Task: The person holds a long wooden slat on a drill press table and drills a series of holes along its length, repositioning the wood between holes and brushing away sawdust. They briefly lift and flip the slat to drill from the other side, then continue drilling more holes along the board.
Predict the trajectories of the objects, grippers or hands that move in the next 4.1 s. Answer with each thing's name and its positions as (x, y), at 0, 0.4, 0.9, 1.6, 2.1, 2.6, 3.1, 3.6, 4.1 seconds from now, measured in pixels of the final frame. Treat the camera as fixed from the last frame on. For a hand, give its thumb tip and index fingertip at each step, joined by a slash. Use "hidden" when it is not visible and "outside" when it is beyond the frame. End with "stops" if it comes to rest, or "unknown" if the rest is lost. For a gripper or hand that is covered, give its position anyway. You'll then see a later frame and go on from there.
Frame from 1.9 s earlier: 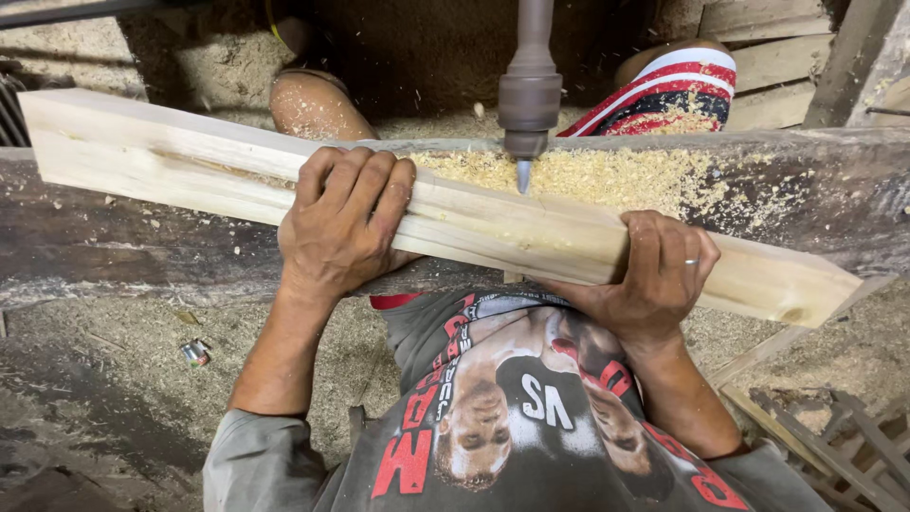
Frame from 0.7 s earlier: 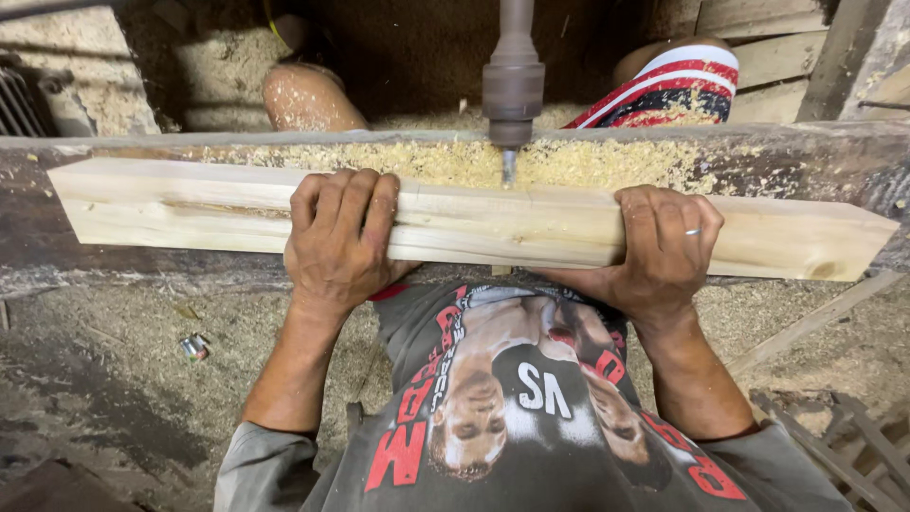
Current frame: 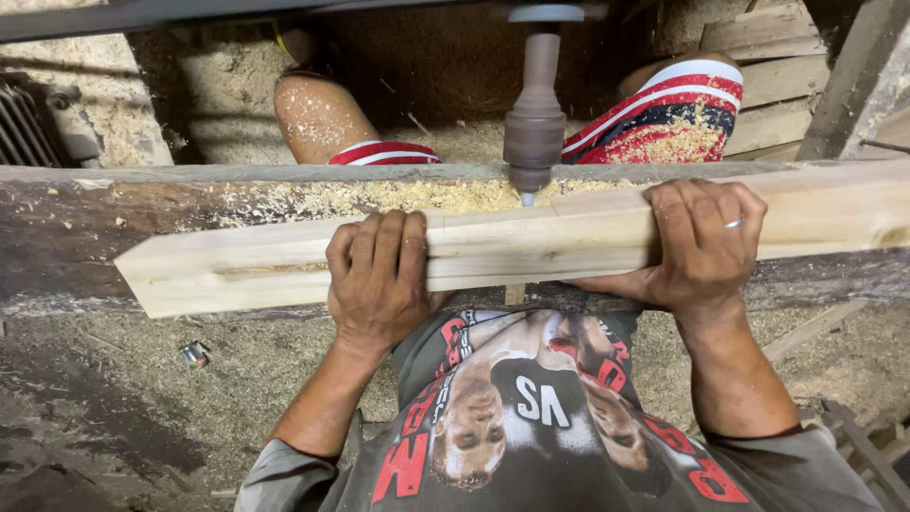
long pale wooden slat: (533, 242) (535, 233) (473, 234) (533, 256) (569, 258) (579, 255) (532, 252) (501, 251) (521, 244)
left hand: (460, 267)/(414, 213) (473, 254)/(413, 197) (469, 253)/(425, 172) (479, 279)/(420, 196) (508, 290)/(446, 209) (499, 290)/(443, 215) (454, 286)/(388, 217) (418, 281)/(349, 220) (450, 278)/(376, 211)
right hand: (567, 274)/(655, 196) (578, 255)/(655, 183) (576, 307)/(632, 245) (634, 306)/(682, 241) (671, 299)/(712, 231) (650, 296)/(705, 218) (615, 288)/(665, 204) (571, 290)/(618, 202) (578, 279)/(635, 199)

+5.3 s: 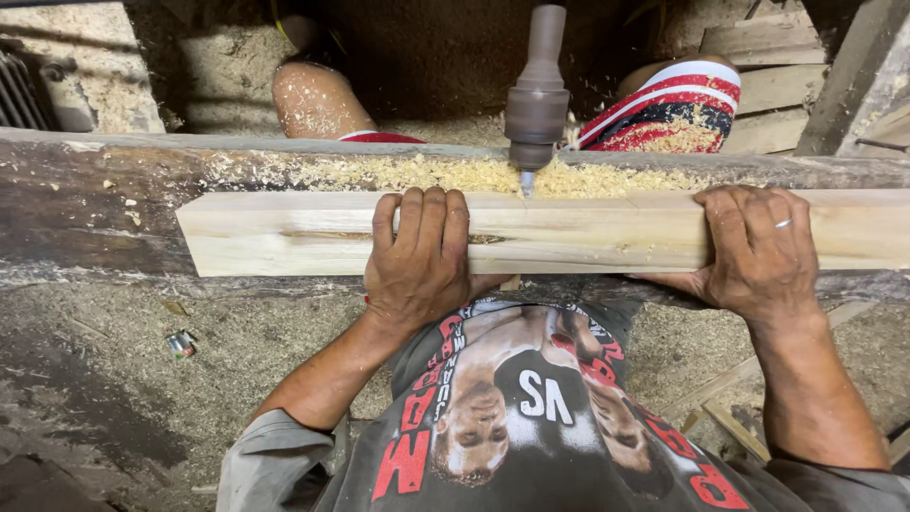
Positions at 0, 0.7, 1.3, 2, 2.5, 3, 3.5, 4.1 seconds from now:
long pale wooden slat: (576, 233) (507, 225) (518, 222) (574, 227) (545, 223) (501, 226) (508, 229) (585, 251)
left hand: (514, 270)/(447, 194) (443, 256)/(364, 185) (457, 258)/(378, 181) (498, 261)/(430, 183) (491, 258)/(406, 183) (453, 256)/(363, 186) (441, 263)/(353, 194) (520, 286)/(448, 211)
right hand: (636, 263)/(706, 198) (565, 268)/(628, 188) (573, 265)/(637, 189) (612, 267)/(692, 194) (594, 261)/(666, 179) (551, 273)/(618, 190) (540, 274)/(607, 192) (613, 284)/(689, 213)

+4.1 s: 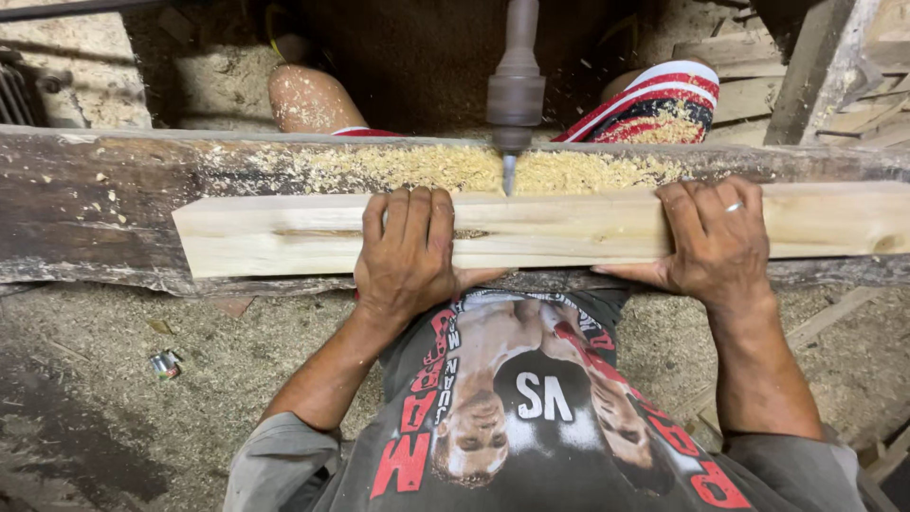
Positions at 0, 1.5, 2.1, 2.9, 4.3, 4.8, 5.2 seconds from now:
long pale wooden slat: (569, 230) (486, 217) (479, 209) (504, 194) (503, 198) (565, 198) (554, 203)
left hand: (507, 266)/(435, 192) (417, 250)/(337, 176) (428, 248)/(344, 179) (486, 233)/(417, 132) (433, 237)/(350, 163) (526, 234)/(448, 150) (501, 243)/(428, 160)
right hand: (598, 265)/(666, 191) (510, 255)/(578, 180) (518, 247)/(581, 167) (573, 250)/(645, 182) (515, 242)/(586, 160) (597, 237)/(671, 161) (572, 246)/(652, 167)

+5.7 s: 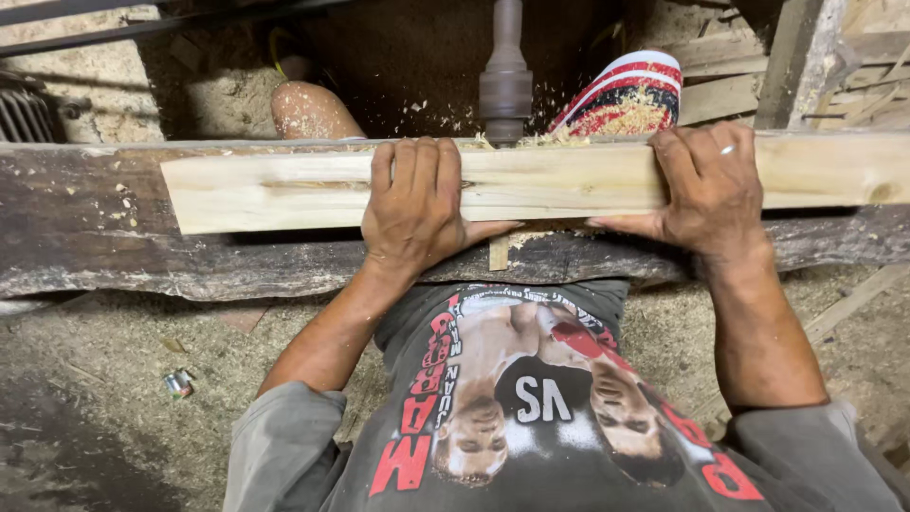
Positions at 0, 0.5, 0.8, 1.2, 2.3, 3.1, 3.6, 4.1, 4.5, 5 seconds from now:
long pale wooden slat: (555, 181) (558, 180) (506, 182) (484, 181) (482, 185) (477, 186) (513, 179) (561, 188) (557, 175) (554, 176)
left hand: (512, 221)/(439, 148) (511, 222)/(441, 152) (469, 218)/(386, 152) (450, 212)/(367, 149) (447, 224)/(370, 154) (444, 225)/(363, 158) (492, 223)/(412, 150) (537, 224)/(460, 157) (535, 218)/(459, 159) (532, 211)/(457, 146)
right hand: (587, 222)/(657, 135) (588, 219)/(659, 138) (552, 225)/(607, 143) (522, 222)/(584, 144) (517, 229)/(588, 144) (513, 230)/(577, 153) (554, 215)/(621, 132) (595, 227)/(665, 149) (599, 213)/(670, 141) (596, 210)/(669, 137)

